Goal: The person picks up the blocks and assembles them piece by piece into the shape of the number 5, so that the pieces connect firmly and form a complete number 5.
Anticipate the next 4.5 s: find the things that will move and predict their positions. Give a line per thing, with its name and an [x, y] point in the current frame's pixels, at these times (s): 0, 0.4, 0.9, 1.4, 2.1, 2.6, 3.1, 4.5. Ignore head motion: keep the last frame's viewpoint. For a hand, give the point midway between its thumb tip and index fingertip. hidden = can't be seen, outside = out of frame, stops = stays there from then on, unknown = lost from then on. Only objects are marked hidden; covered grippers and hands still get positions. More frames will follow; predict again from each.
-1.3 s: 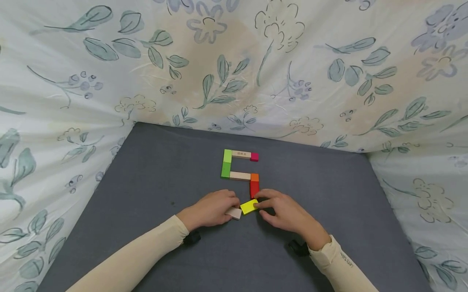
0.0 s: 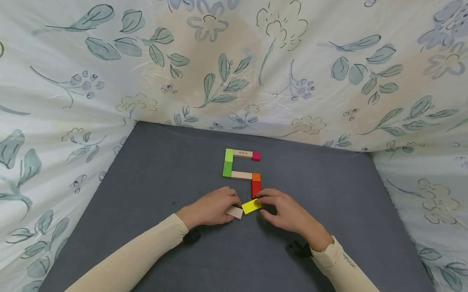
left hand: [238, 214] [227, 197] [219, 200] [219, 201] [221, 205] [220, 205] [220, 204] [218, 200]
right hand: [260, 209] [259, 207] [249, 217] [245, 220] stops

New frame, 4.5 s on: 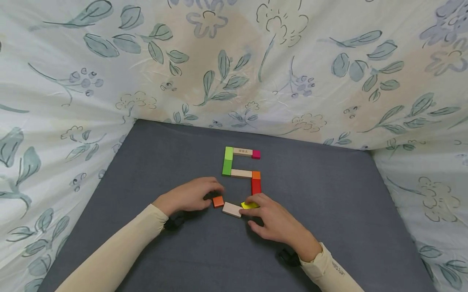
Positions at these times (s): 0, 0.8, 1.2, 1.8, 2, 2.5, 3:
small black block: hidden [189, 212] [190, 209] [208, 190] [213, 189] [217, 190] hidden
left hand: [219, 198] [195, 216] [196, 212] [214, 193] [218, 192] [222, 193] unknown

